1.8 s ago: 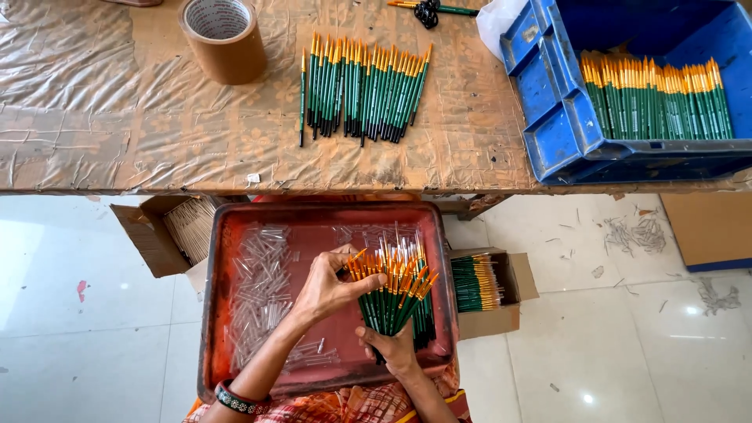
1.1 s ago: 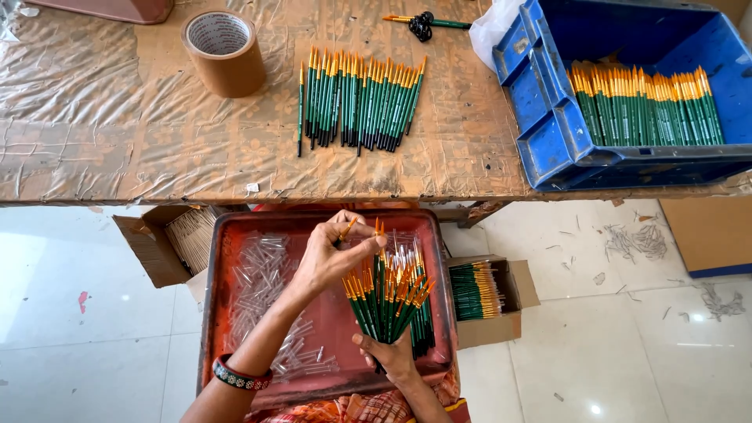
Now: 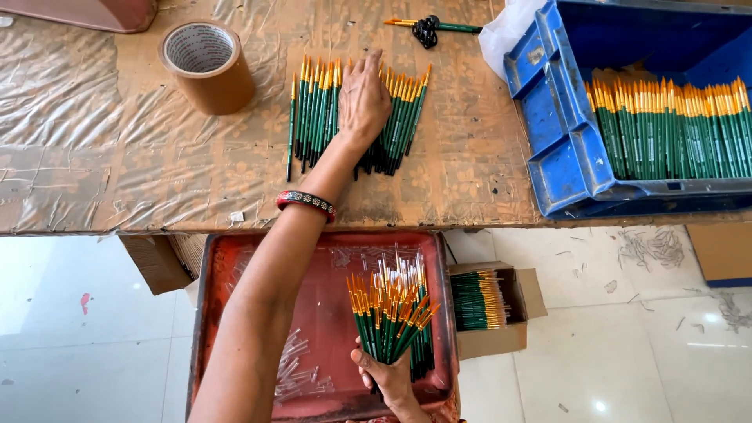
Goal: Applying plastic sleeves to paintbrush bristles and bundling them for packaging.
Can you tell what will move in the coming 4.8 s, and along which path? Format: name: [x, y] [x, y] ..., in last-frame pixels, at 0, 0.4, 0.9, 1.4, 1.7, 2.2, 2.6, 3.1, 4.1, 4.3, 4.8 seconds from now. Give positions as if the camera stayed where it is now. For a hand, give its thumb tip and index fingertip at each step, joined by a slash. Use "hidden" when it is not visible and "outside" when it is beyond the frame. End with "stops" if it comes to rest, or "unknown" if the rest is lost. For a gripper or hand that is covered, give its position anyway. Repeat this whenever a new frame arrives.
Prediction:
bunch of green paintbrushes: [388, 330] [416, 328] [436, 349] [416, 325] [401, 322] [379, 326] [431, 324] [424, 336] [416, 357] [409, 355] [417, 341]
pair of green paintbrushes: [350, 94] [363, 115] stops
left hand: [378, 83]/[376, 48] [403, 120]/[403, 100] [366, 287]/[404, 297] [275, 271]/[280, 264] [271, 272]/[266, 266] [267, 275]/[270, 272] [267, 281]/[270, 282] [318, 289]/[321, 277] [333, 280]/[348, 278] [354, 299]/[362, 295] [352, 295]/[361, 284]
right hand: [355, 351]/[361, 341] [380, 337]/[385, 337] [386, 332]/[389, 335] [382, 327]/[389, 320] [365, 331]/[367, 325] [346, 338]/[346, 332] [395, 331]/[391, 333] [386, 350]/[381, 347] [379, 365]/[381, 363] [377, 354]/[376, 354] [382, 355]/[385, 346]

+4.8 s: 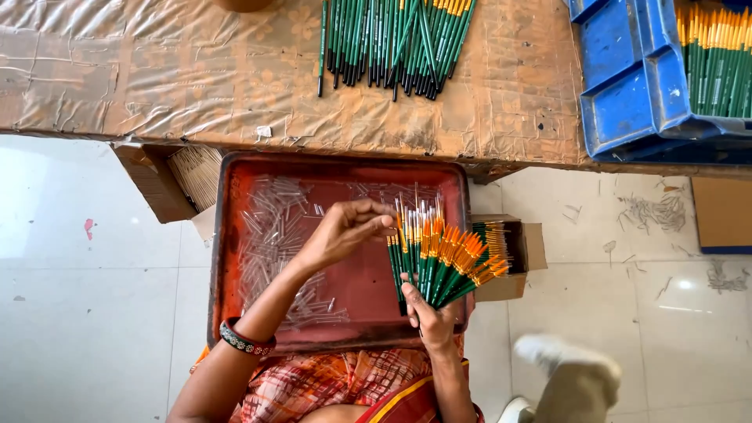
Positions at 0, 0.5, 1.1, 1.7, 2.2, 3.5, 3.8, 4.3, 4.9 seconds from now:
bunch of green paintbrushes: [444, 274] [434, 283] [442, 277] [420, 266] [440, 258] [456, 260] [444, 277] [442, 279] [454, 276]
left hand: [384, 224]/[393, 215] [392, 227]/[397, 229] [385, 217]/[393, 215] [396, 233]/[392, 236] [308, 212]/[305, 212] [291, 212]/[300, 213] [368, 209]/[376, 211] [388, 216]/[395, 217] [397, 225]/[407, 221]
right hand: [409, 285]/[412, 277] [400, 285]/[400, 280] [405, 285]/[407, 279] [408, 275]/[413, 289] [416, 267]/[409, 271] [421, 268]/[416, 265] [404, 289]/[406, 281] [402, 286]/[404, 281] [419, 283]/[420, 278]

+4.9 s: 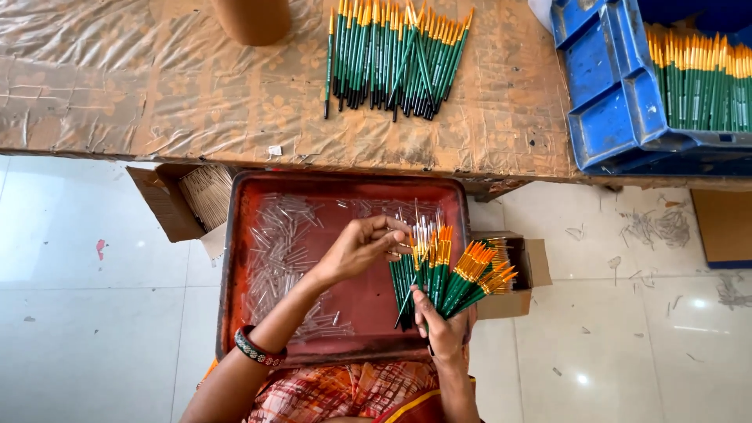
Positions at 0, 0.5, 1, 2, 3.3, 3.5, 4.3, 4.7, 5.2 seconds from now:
bunch of green paintbrushes: [455, 286] [453, 288] [450, 278] [432, 275] [439, 281] [449, 270] [458, 282] [464, 286] [464, 277]
single green paintbrush: [409, 291] [377, 282] [347, 288] hidden hidden hidden hidden hidden hidden
left hand: [398, 236]/[408, 233] [406, 243]/[413, 248] [395, 251]/[393, 245] [397, 241]/[399, 224] [400, 241]/[394, 250] [309, 229]/[310, 230] [423, 282]/[420, 269] [426, 282]/[428, 276] [421, 255]/[415, 247]
right hand: [421, 293]/[422, 288] [415, 296]/[416, 291] [420, 282]/[422, 268] [417, 284]/[428, 280] [414, 285]/[420, 282] [435, 275]/[455, 265] [412, 295]/[420, 291] [417, 300]/[424, 291] [433, 292]/[427, 286]

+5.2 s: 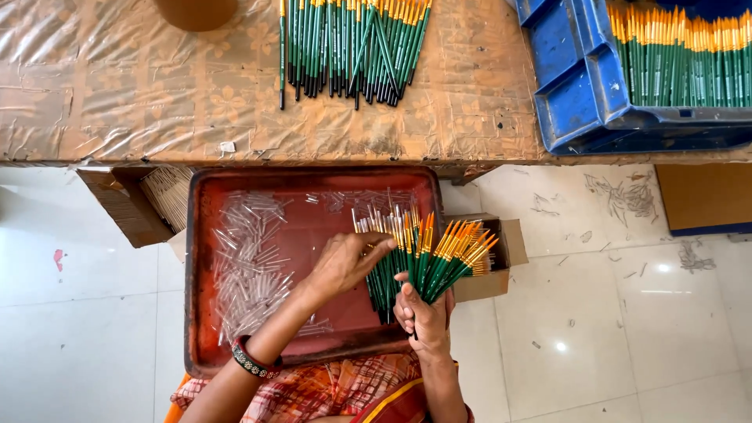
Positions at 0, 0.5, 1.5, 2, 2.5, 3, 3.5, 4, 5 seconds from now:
bunch of green paintbrushes: [437, 268] [421, 271] [441, 264] [415, 272] [422, 273] [441, 274] [428, 264] [416, 279] [439, 270]
left hand: [392, 248]/[386, 240] [405, 260]/[400, 256] [435, 362]/[431, 348] unknown
right hand: [407, 285]/[400, 279] [391, 296]/[386, 289] [402, 280]/[404, 276] [372, 295]/[376, 292] [384, 292]/[386, 290] [411, 295]/[402, 287] [397, 272]/[389, 269] [381, 285]/[377, 278] [405, 281]/[398, 278]

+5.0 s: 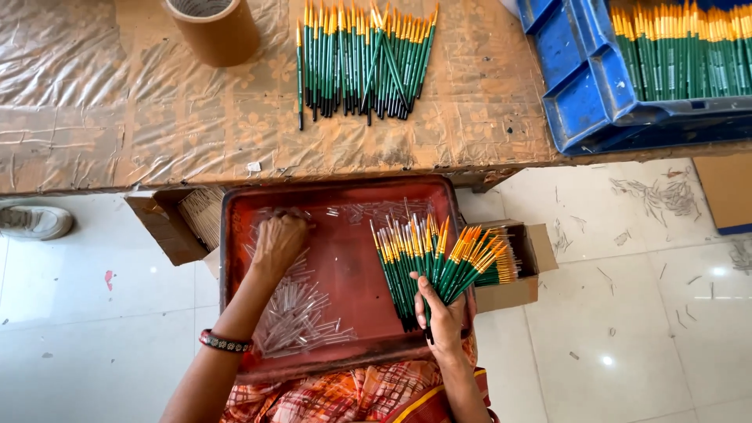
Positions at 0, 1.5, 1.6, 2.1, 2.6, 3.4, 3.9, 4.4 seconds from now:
bunch of green paintbrushes: [457, 270] [448, 273] [448, 278] [447, 282] [447, 265] [436, 267] [438, 266] [448, 262]
left hand: [300, 230]/[294, 234] [377, 243]/[385, 239] [374, 232]/[387, 231] [389, 242]/[395, 243] [374, 257]/[374, 249] [295, 221]/[296, 219] [319, 215]/[323, 216] [329, 231]/[331, 230]
right hand: [424, 281]/[417, 279] [417, 285]/[414, 282] [412, 293]/[413, 290] [412, 292]/[413, 287] [425, 274]/[425, 267] [415, 274]/[410, 266] [417, 275]/[412, 267] [422, 276]/[412, 267]

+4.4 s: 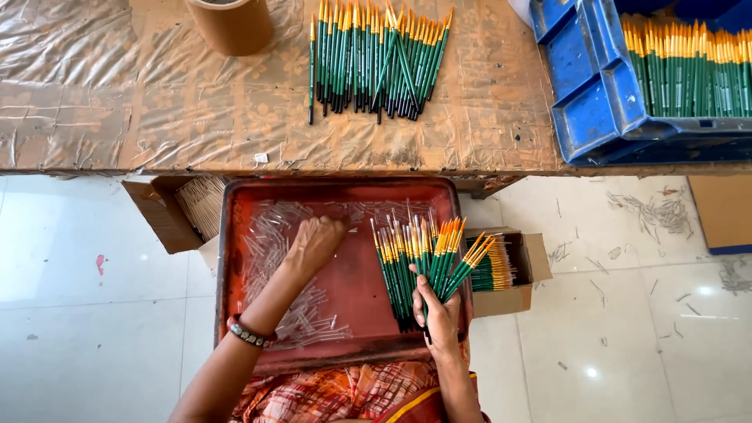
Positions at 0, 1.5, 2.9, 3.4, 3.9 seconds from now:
bunch of green paintbrushes: [449, 267] [438, 282] [429, 287] [410, 277] [411, 268]
single green paintbrush: hidden hidden [366, 284] [345, 284] hidden
left hand: [329, 230]/[331, 229] [378, 228]/[389, 221] [369, 222]/[384, 220] [349, 240]/[346, 238] [280, 251]/[284, 252]
right hand: [422, 280]/[412, 270] [409, 293]/[404, 292] [404, 301]/[409, 293] [404, 284]/[412, 282] [397, 287]/[398, 275]

